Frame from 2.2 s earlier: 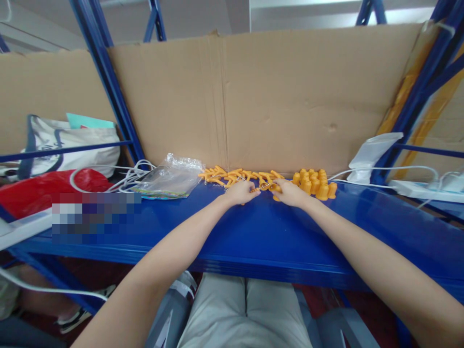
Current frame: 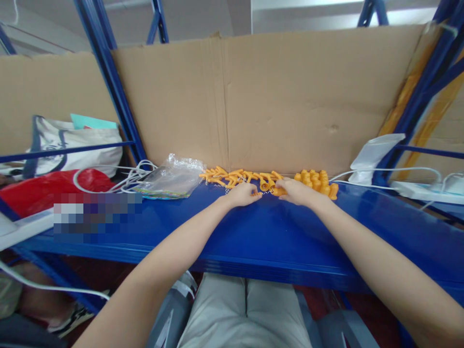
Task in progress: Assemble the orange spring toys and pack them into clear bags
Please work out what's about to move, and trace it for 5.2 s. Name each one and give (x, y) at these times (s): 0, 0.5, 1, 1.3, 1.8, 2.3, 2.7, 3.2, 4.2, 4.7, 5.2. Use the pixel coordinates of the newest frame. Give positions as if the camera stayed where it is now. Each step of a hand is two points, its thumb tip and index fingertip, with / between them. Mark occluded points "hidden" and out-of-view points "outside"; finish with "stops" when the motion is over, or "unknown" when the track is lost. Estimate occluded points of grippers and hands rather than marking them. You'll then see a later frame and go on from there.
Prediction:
orange toy handle with shaft: (258, 194) (255, 197) (256, 192) (254, 186) stops
left hand: (260, 195)/(255, 197) (252, 191)/(253, 191) (249, 197)/(251, 193) (250, 189)/(251, 183) (249, 189)/(250, 183) (250, 188)/(251, 183) (251, 189)/(252, 183) (251, 189)/(252, 183) (252, 189)/(253, 183) (254, 189)/(254, 183) (256, 191)/(256, 185)
right hand: (279, 196)/(273, 190) (273, 198)/(268, 194) (273, 193)/(269, 190) (273, 190)/(267, 181) (273, 189)/(273, 189) (274, 182)/(279, 193) (277, 175)/(277, 194) (275, 186)/(278, 189) (276, 183)/(278, 191) (275, 175)/(278, 185) (281, 175)/(279, 185)

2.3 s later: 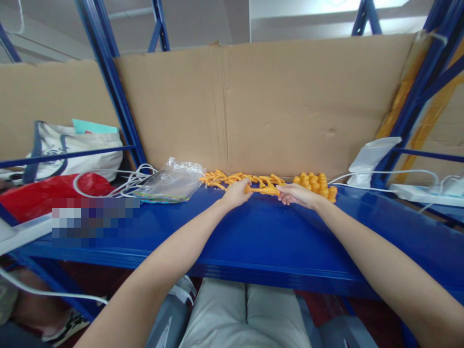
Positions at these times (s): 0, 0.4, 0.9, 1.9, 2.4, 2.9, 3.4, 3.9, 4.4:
left hand: (249, 192)/(250, 186) (251, 192)/(252, 187) (251, 192)/(252, 187) (251, 193)/(253, 186) (253, 192)/(253, 187) (255, 194)/(255, 188) (253, 193)/(255, 187) (257, 196)/(256, 192) (261, 182)/(258, 187)
right hand: (273, 185)/(279, 196) (276, 179)/(277, 197) (274, 190)/(277, 193) (275, 186)/(277, 194) (274, 178)/(277, 188) (280, 178)/(278, 189) (274, 179)/(278, 193) (273, 192)/(274, 191) (278, 189)/(277, 189)

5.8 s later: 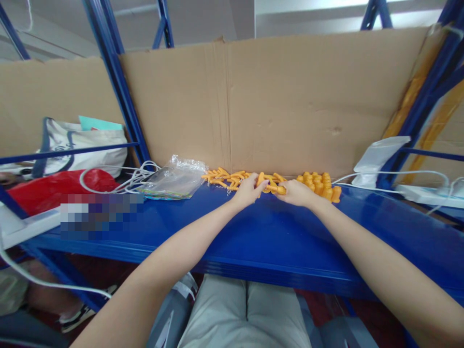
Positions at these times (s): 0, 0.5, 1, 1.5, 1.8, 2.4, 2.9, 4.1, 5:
orange toy handle with shaft: (262, 182) (258, 172) (275, 176) (275, 179) (276, 174) (278, 177) stops
orange bell-shaped toy cup: (280, 190) (277, 175) (289, 181) (284, 187) stops
left hand: (266, 180)/(260, 184) (248, 173)/(247, 174) (254, 185)/(251, 177) (255, 186)/(253, 180) (255, 187)/(255, 180) (258, 192)/(260, 187) (261, 194)/(265, 191) unknown
right hand: (277, 192)/(277, 194) (276, 180)/(277, 173) (282, 181)/(284, 178) (279, 188)/(279, 178) (281, 188)/(279, 178) (284, 188)/(282, 181) (283, 190)/(278, 179) (298, 189)/(291, 183) (293, 189)/(289, 185)

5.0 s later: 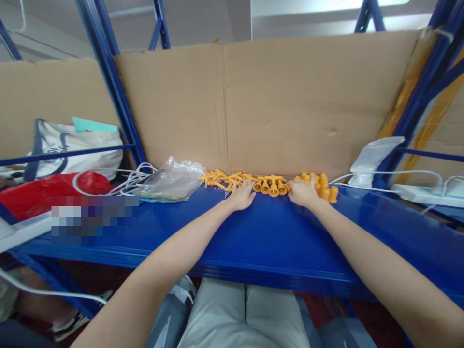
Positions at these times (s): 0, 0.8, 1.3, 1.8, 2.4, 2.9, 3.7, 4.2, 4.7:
clear bag with colorful header: (172, 182) (172, 182) (176, 176) (202, 175) (241, 173) (250, 186) (244, 182) (242, 182) (239, 189)
left hand: (253, 192)/(254, 181) (196, 188)/(185, 181) (193, 185)/(185, 184) unknown
right hand: (291, 190)/(286, 185) (280, 197)/(272, 185) (280, 197)/(270, 185) (280, 197)/(271, 186) (275, 195)/(268, 187) (273, 194)/(273, 187) (276, 189)/(275, 184) (283, 182)/(279, 177) unknown

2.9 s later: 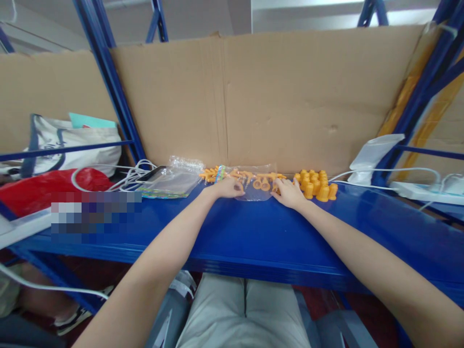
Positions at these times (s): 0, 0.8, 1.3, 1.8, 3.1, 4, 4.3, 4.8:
orange toy handle with shaft: (277, 177) (277, 177) (269, 171) hidden (265, 183) (243, 193) (242, 189) (241, 187)
orange bell-shaped toy cup: hidden hidden (282, 178) hidden (277, 180) (267, 195) (265, 191) (265, 189)
clear bag with colorful header: (249, 183) (244, 179) (242, 179) (239, 185) (239, 185) (250, 191) (251, 188) (256, 190)
left hand: (242, 193)/(240, 197) (245, 191)/(246, 185) (241, 190)/(242, 191) (244, 186)/(244, 188) (258, 188)/(262, 188) (225, 187)/(220, 189) (227, 178)/(226, 182) (239, 177)/(236, 183)
right hand: (272, 191)/(272, 184) (276, 186)/(274, 181) (282, 179)/(279, 174) unknown

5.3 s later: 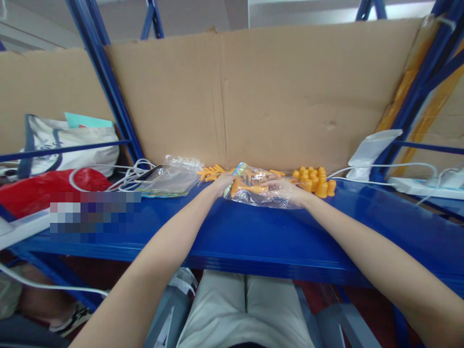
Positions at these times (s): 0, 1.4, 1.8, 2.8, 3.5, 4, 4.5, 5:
orange toy handle with shaft: (238, 186) (230, 192) (228, 193) (228, 196) (227, 197) (225, 194) (220, 195) (219, 197)
orange bell-shaped toy cup: (260, 190) (250, 198) (249, 199) (251, 200) (251, 200) (247, 198) (244, 197) (240, 197)
clear bag with colorful header: (257, 188) (253, 190) (252, 191) (253, 191) (252, 192) (248, 190) (244, 190) (245, 191)
right hand: (261, 194)/(256, 187) (258, 200)/(253, 195) (256, 200)/(256, 199) (259, 200)/(257, 199) (259, 200)/(257, 199) (263, 197)/(259, 194) (269, 184)/(264, 184) (287, 175)/(280, 171)

